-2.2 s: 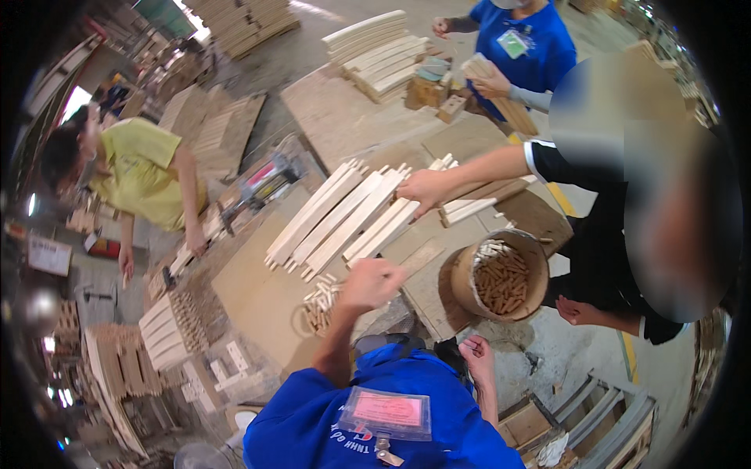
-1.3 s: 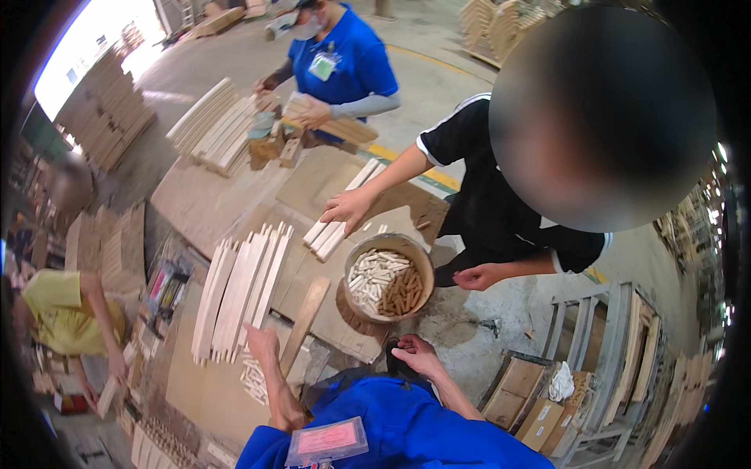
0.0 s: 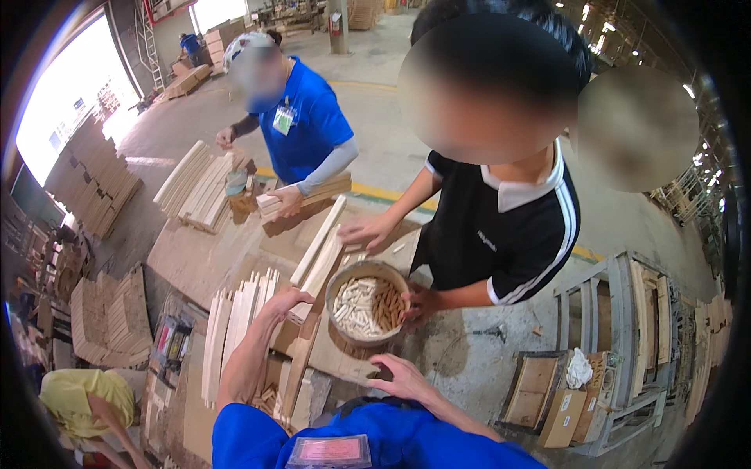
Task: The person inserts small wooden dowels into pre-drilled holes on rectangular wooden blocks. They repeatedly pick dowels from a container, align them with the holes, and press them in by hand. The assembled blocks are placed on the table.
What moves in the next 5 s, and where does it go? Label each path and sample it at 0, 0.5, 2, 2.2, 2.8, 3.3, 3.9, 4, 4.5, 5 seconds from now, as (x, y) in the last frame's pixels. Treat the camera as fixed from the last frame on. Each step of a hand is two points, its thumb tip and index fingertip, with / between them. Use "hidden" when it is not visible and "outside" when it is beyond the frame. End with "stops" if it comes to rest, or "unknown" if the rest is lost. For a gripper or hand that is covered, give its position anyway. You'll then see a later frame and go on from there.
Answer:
pair of drilled wooden blocks: (315, 263) (299, 385) (334, 361) (337, 357) (332, 354) (360, 374) (360, 380) (352, 376) (337, 351) (327, 348)
small wooden dowel: hidden hidden hidden hidden hidden (363, 365) (352, 375) (344, 372) (326, 342) (325, 336)
left hand: (313, 300)/(312, 299) (273, 447)/(259, 425) (312, 354)/(296, 357) (327, 353)/(305, 354) (322, 352)/(306, 344) (351, 321)/(337, 319) (351, 323)/(352, 316) (347, 304)/(346, 298) (302, 342)/(300, 339) (309, 348)/(309, 340)
right hand: (371, 383)/(372, 359) (275, 418)/(263, 412) (320, 385)/(324, 345) (322, 380)/(328, 340) (321, 373)/(326, 341) (343, 390)/(351, 356) (343, 397)/(351, 361) (335, 393)/(341, 358) (321, 372)/(330, 337) (316, 367)/(324, 336)

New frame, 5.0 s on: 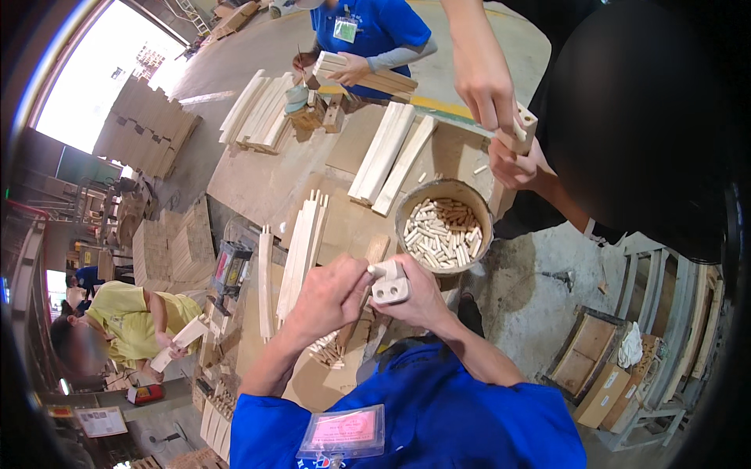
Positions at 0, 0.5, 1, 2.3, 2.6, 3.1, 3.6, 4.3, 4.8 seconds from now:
pair of drilled wooden blocks: (390, 285) (395, 293) (413, 319) (403, 276) (389, 281) (394, 284) (446, 303) (416, 281) (381, 274)
small wooden dowel: (390, 271) (388, 280) (406, 311) (399, 260) (385, 270) (388, 271) (452, 293) (416, 269) hidden
small wooden dowel: (374, 270) (375, 278) (391, 315) (388, 257) (372, 266) (377, 267) (437, 290) (403, 266) hidden
small wooden dowel: hidden hidden hidden (339, 296) (354, 286) (398, 301) (437, 313) (404, 289) hidden
small wooden dowel: hidden hidden hidden hidden hidden hidden hidden (399, 202) (361, 268)
left hand: (368, 287)/(370, 278) (367, 281)/(356, 210) (434, 229)/(428, 226) (345, 301)/(348, 283) (361, 285)/(364, 280) (374, 287)/(376, 288) (413, 226)/(415, 227) (394, 207)/(399, 198) (358, 300)/(364, 287)
right hand: (376, 306)/(388, 271) (382, 313)/(393, 271) (393, 333)/(408, 295) (379, 293)/(402, 259) (370, 300)/(391, 262) (372, 301)/(395, 263) (410, 311)/(443, 278) (394, 297)/(422, 262) (367, 292)/(388, 252)

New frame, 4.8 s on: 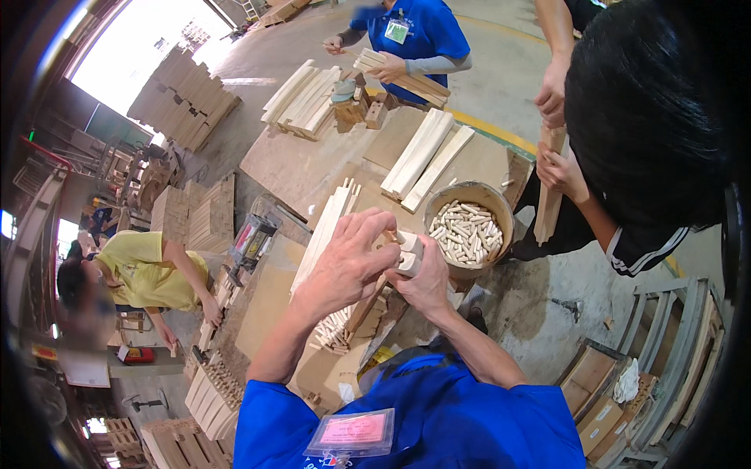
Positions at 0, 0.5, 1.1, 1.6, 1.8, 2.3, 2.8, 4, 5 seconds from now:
pair of drilled wooden blocks: (406, 254) (415, 261) (446, 292) (314, 332) (373, 297) (440, 306) (444, 305) (396, 283) (395, 268)
small wooden dowel: (392, 238) (421, 269) (452, 303) hidden hidden hidden hidden hidden hidden
left hand: (384, 269)/(393, 255) (403, 269)/(410, 260) (328, 225)/(355, 226) (307, 348)/(292, 304) (410, 291)/(383, 269) (404, 248)/(407, 227) (453, 234)/(453, 226) (389, 265)/(387, 256) (381, 261)/(382, 254)
right hand: (389, 271)/(415, 235) (394, 278)/(420, 244) (411, 301)/(442, 270) (418, 290)/(388, 284) (432, 294)/(404, 305) (414, 316)/(437, 277) (417, 316)/(441, 277) (386, 297)/(395, 257) (384, 283)/(397, 242)

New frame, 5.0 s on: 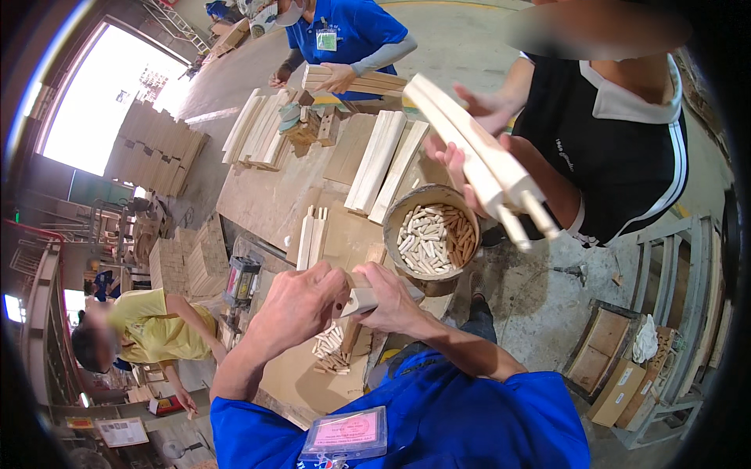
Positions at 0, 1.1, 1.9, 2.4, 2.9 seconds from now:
pair of drilled wooden blocks: (359, 295) (407, 301) (377, 292) (372, 298) (363, 289)
small wooden dowel: hidden (415, 283) (370, 273) (366, 279) hidden
small wooden dowel: hidden (381, 226) (359, 275) (355, 282) (351, 275)
small wooden dowel: hidden hidden (339, 293) (336, 289) (334, 273)
left hand: (334, 300)/(331, 295) (386, 240)/(388, 227) (345, 296)/(343, 284) (340, 294)/(340, 282) (337, 283)/(331, 279)
right hand: (353, 311)/(355, 271) (395, 321)/(406, 279) (369, 315)/(373, 273) (367, 317)/(373, 274) (365, 308)/(367, 269)

